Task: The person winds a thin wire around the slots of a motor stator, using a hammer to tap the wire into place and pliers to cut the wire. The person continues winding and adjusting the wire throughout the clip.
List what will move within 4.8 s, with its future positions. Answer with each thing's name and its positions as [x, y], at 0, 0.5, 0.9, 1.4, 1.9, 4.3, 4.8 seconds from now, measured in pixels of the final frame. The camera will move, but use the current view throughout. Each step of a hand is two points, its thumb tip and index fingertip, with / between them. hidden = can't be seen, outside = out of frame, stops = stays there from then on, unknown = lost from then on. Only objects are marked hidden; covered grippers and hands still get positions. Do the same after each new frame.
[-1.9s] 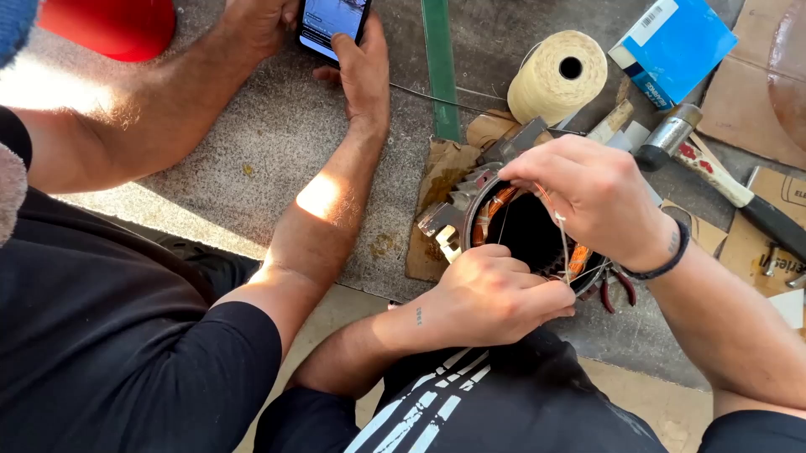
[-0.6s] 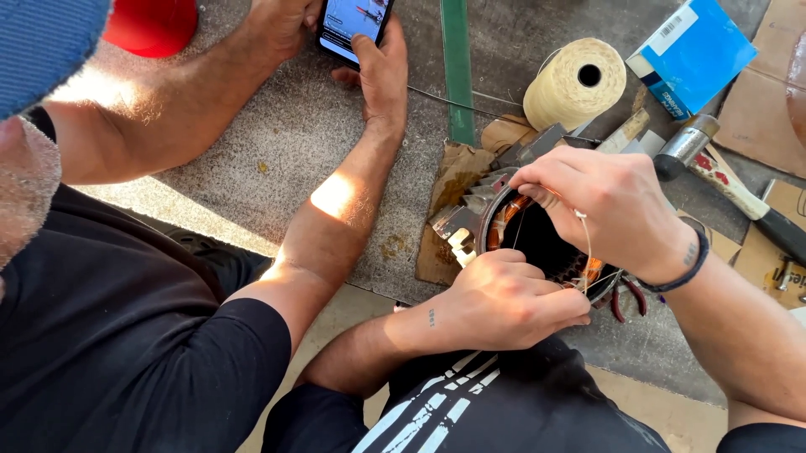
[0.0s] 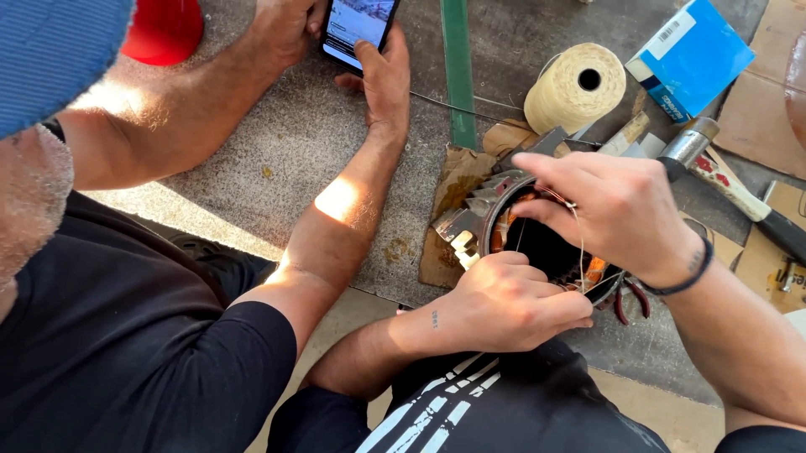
thin white lacing cord: [581, 245] [564, 262] [549, 270] [537, 283] [536, 260] [765, 424] [779, 447]
left hand: [345, 64]/[362, 23] [338, 94]/[375, 28] [347, 55]/[358, 20] [336, 68]/[366, 17] [489, 291]/[507, 281] [604, 280]/[585, 257] [623, 309]/[560, 307]
right hand: [515, 210]/[520, 162] [543, 204]/[543, 195] [543, 240]/[553, 229] [564, 248]/[555, 257] [604, 373]/[589, 356] unknown

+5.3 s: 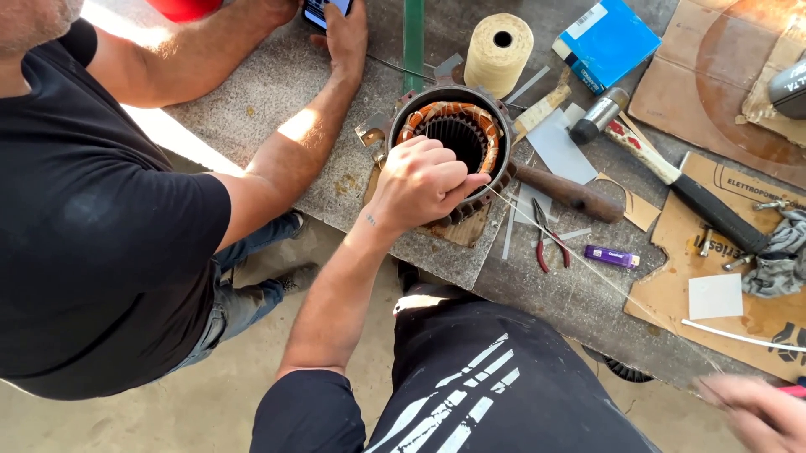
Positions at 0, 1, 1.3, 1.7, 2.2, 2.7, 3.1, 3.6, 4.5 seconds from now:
thin white lacing cord: [598, 274] [482, 208] [469, 192] [496, 208] [502, 207] [508, 209] [507, 179] [503, 148] [420, 158]
mallet with white and black handle: [659, 167] [659, 167] [659, 167] [659, 167] [659, 167] [659, 167] [659, 167] [675, 174] [560, 127]
left hand: [488, 175]/[440, 192] [473, 182]/[425, 190] [468, 187]/[458, 174] [492, 198]/[444, 180] [501, 202]/[459, 169] [502, 204]/[441, 185] [490, 165]/[434, 175] [489, 157]/[438, 171] [448, 238]/[413, 237]
right hand: [702, 370]/[681, 349] [503, 267]/[496, 262] [538, 241]/[512, 271] [527, 256]/[506, 286] [525, 284]/[507, 303] [531, 272]/[512, 295] [596, 262]/[580, 263] [632, 164]/[651, 143] [526, 148]/[516, 133]

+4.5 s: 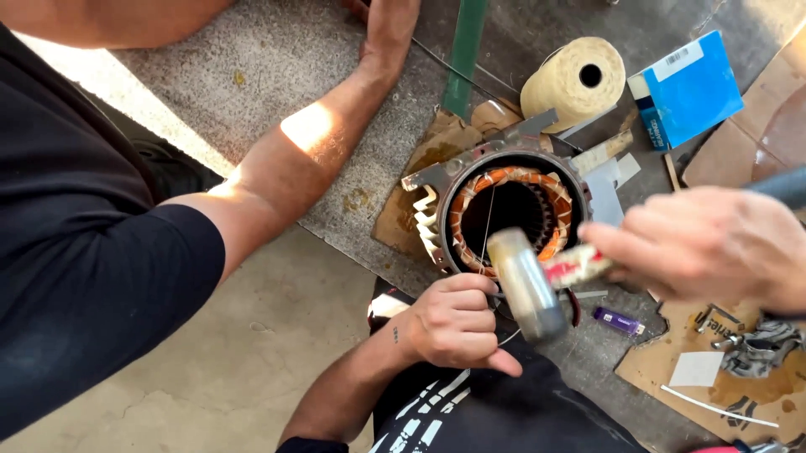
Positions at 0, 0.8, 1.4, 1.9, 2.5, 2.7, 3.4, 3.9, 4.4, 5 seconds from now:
thin white lacing cord: [487, 245] [480, 243] [482, 238] [485, 243] [496, 269] [499, 257] [504, 266] [559, 285] [580, 279] [627, 379]
mallet with white and black handle: [655, 239] [651, 241] [641, 267] [655, 219] [640, 189] [648, 229] [674, 259] [683, 297] stops
left hand: [519, 375]/[465, 342] [501, 384]/[453, 347] [495, 382]/[448, 343] [504, 381]/[453, 345] [554, 407]/[489, 370] [553, 413]/[489, 371] [574, 409]/[496, 382] [647, 400]/[560, 393] [627, 427]/[600, 372] [598, 322]/[543, 275]
right hand: [608, 250]/[601, 229] [602, 281]/[584, 226] [595, 296]/[600, 242] [604, 248]/[612, 206] [608, 219]/[606, 186] [606, 234]/[610, 190] [658, 254]/[662, 225] [677, 321]/[670, 273] outside outside

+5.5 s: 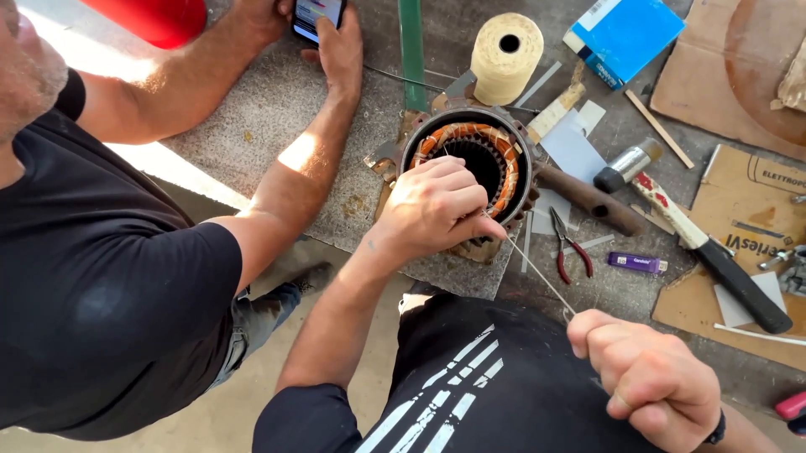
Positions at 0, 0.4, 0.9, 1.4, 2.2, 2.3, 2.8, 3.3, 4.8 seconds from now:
thin white lacing cord: [531, 267] [516, 243] [537, 217] [534, 202] [457, 191] [455, 193] [447, 193] [447, 178] [447, 165]
left hand: [507, 234]/[465, 213] [450, 178]/[434, 211] [441, 179]/[431, 209] [456, 201]/[436, 218] [443, 211]/[428, 217] [441, 211]/[426, 217] [432, 211]/[421, 218] [432, 217]/[419, 221] [446, 217]/[434, 223]
right hand: [646, 416]/[619, 411] [616, 336]/[622, 345] [675, 333]/[676, 324] [678, 279]/[684, 269] [477, 161]/[472, 155] [478, 164]/[470, 161] [477, 171]/[460, 170] [486, 144]/[463, 147] [448, 126]/[448, 123]

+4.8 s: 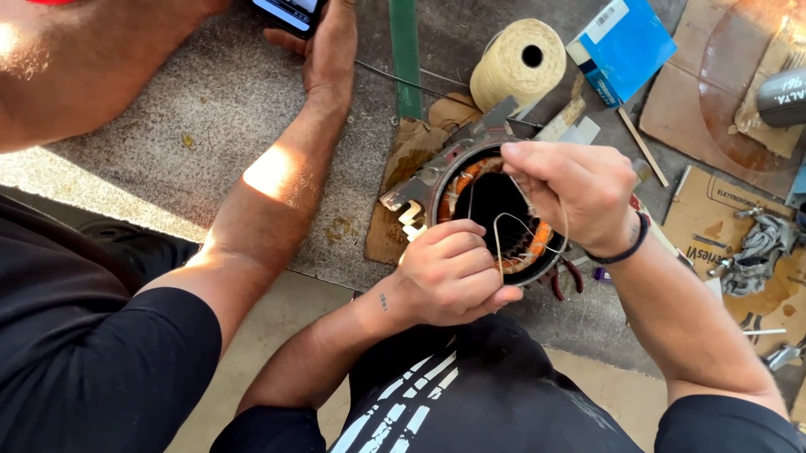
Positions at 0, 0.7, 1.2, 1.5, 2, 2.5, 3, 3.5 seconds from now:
thin white lacing cord: [506, 219] [505, 220] [499, 236] [499, 234] [493, 225] [491, 226] [512, 240] [489, 210]
left hand: [522, 291]/[486, 282] [528, 288]/[492, 283] [528, 298]/[494, 288] [523, 299]/[490, 289] [518, 301]/[486, 289] [525, 299]/[492, 288] [524, 309]/[492, 299] [517, 287]/[507, 292]
right hand: [505, 169]/[503, 165] [535, 191]/[511, 186] [508, 204]/[505, 206] [503, 203]/[508, 209] [500, 183]/[495, 180] [478, 172]/[476, 179] [468, 176]/[461, 166] [576, 253]/[528, 245]

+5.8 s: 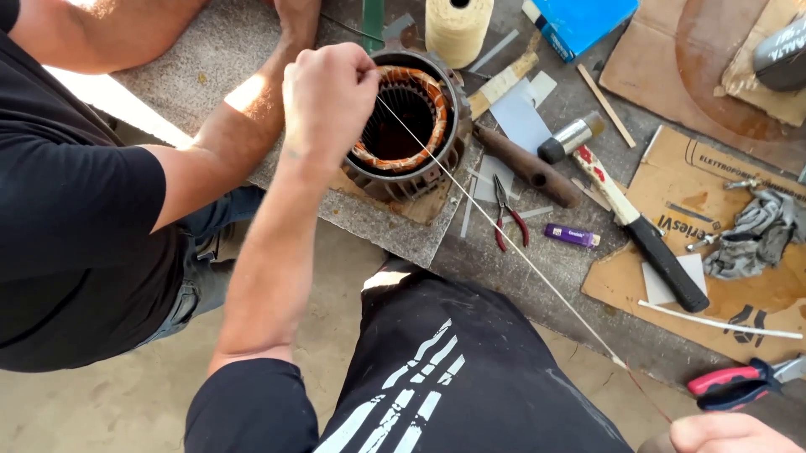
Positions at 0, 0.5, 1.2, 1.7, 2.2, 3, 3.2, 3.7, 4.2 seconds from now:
thin white lacing cord: [504, 234] [551, 260] [446, 191] [418, 161] [381, 129] [406, 172] [398, 164] [428, 143] [445, 134]
left hand: [366, 69]/[370, 85] [394, 103]/[413, 109] [409, 151]/[376, 170] [395, 145]/[367, 159] [403, 150]/[397, 122] [406, 166]/[388, 147] [397, 141]/[375, 145] [343, 63]/[354, 109] [325, 53]/[345, 102]

